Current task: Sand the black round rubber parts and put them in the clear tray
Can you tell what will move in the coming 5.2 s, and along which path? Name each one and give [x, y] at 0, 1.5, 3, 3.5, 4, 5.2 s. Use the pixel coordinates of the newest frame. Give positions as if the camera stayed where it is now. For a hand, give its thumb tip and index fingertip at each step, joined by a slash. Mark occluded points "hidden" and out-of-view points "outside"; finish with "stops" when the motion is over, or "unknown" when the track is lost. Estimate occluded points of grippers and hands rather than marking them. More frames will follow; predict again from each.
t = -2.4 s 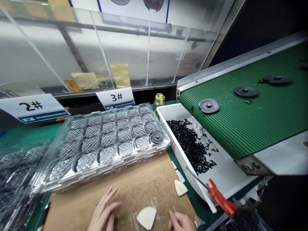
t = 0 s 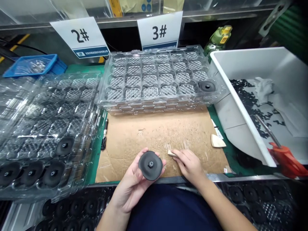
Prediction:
black round rubber part: [151, 165] [155, 177] hidden [154, 186] [151, 196] [148, 172]
white wedge-shaped sanding sponge: [172, 154] [164, 142] [151, 194] [175, 154] [133, 180] [191, 148]
left hand: [142, 168]/[148, 150] [149, 190]/[156, 152] unknown
right hand: [177, 157]/[172, 150] [174, 150]/[162, 142] [165, 199]/[143, 202] [179, 158]/[174, 148] [164, 185]/[144, 177] [190, 151]/[187, 138]

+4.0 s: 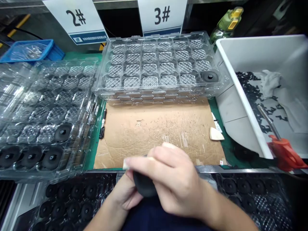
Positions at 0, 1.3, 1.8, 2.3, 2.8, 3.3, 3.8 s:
black round rubber part: [146, 181] [139, 160] [136, 164] [149, 177] [147, 172] [149, 172] [139, 160]
white wedge-shaped sanding sponge: [127, 164] [187, 138] [126, 140] [141, 151] [163, 140] [149, 156] [131, 146]
left hand: [142, 166]/[159, 164] [135, 164]/[139, 143] [138, 165]/[143, 146] [143, 175]/[159, 161] [137, 172]/[155, 153] [142, 178]/[157, 153] [136, 167]/[138, 144]
right hand: [157, 168]/[137, 160] [187, 140]/[184, 128] [143, 167]/[130, 150] [160, 156]/[142, 152] [168, 142]/[164, 135] [155, 166]/[140, 163] [153, 151]/[134, 149]

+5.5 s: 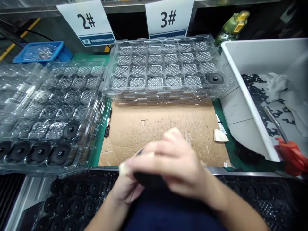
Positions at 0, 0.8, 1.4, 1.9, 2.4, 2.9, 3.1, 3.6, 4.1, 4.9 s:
black round rubber part: [150, 175] [160, 155] [164, 175] [179, 176] [192, 183] [183, 177] [183, 175] [183, 180] [183, 178] [189, 170]
white wedge-shaped sanding sponge: [124, 169] [167, 137] stops
left hand: [146, 162]/[154, 150] [164, 169]/[143, 139] [173, 199]/[155, 137] [185, 199]/[168, 138] [199, 213]/[181, 142] [187, 204]/[176, 142] [185, 201]/[176, 142] [189, 208]/[179, 142] [189, 209]/[180, 142] [193, 196]/[185, 142]
right hand: [152, 166]/[132, 166] [177, 148]/[173, 139] [175, 185]/[171, 174] [189, 190]/[190, 183] [204, 200]/[196, 189] [196, 190]/[198, 184] [194, 186]/[196, 181] [190, 189]/[186, 183] [192, 191]/[188, 188] [201, 186]/[198, 175]

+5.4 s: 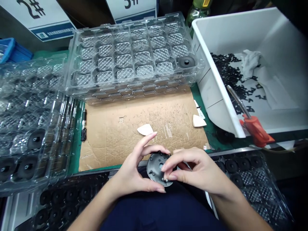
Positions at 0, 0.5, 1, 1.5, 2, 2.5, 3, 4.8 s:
black round rubber part: [160, 169] [153, 170] [149, 168] [152, 163] [169, 168] [222, 188] [254, 182] hidden
black round rubber part: hidden hidden hidden hidden hidden hidden outside [171, 101]
left hand: [165, 196]/[155, 134] [159, 197]/[150, 133] [154, 195]/[147, 134] [155, 185]/[149, 134] [171, 185]/[165, 137] [207, 205]/[205, 181] [204, 195]/[204, 181] unknown
right hand: [168, 178]/[161, 170] [161, 180]/[157, 172] [156, 180]/[154, 170] [161, 170]/[158, 167] [179, 174]/[174, 168] [232, 181]/[227, 185] [270, 184]/[274, 185] [151, 102]/[145, 87]

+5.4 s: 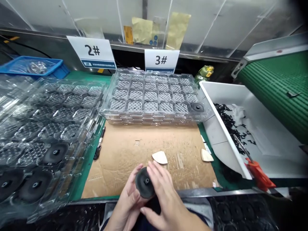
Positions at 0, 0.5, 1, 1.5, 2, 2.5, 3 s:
black round rubber part: [146, 182] [141, 170] [147, 167] [140, 179] [151, 188] [149, 189] [147, 191]
white wedge-shaped sanding sponge: [160, 157] [159, 152] [155, 158] [146, 194] [155, 168] [141, 174] [163, 165]
left hand: [140, 188]/[142, 167] [131, 173]/[136, 159] [141, 168]/[142, 154] [147, 180]/[143, 160] [149, 194]/[149, 166] unknown
right hand: [148, 208]/[150, 170] [162, 155]/[157, 149] [163, 170]/[156, 157] [153, 190]/[142, 181] [171, 189]/[157, 180] [164, 184]/[148, 181] [167, 168]/[163, 158]

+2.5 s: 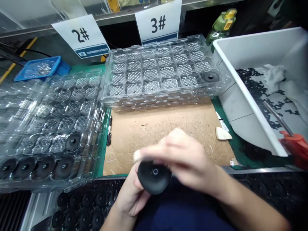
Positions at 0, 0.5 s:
white wedge-shaped sanding sponge: [138, 155] [171, 146]
right hand: [161, 165]/[143, 162] [175, 149]/[170, 139]

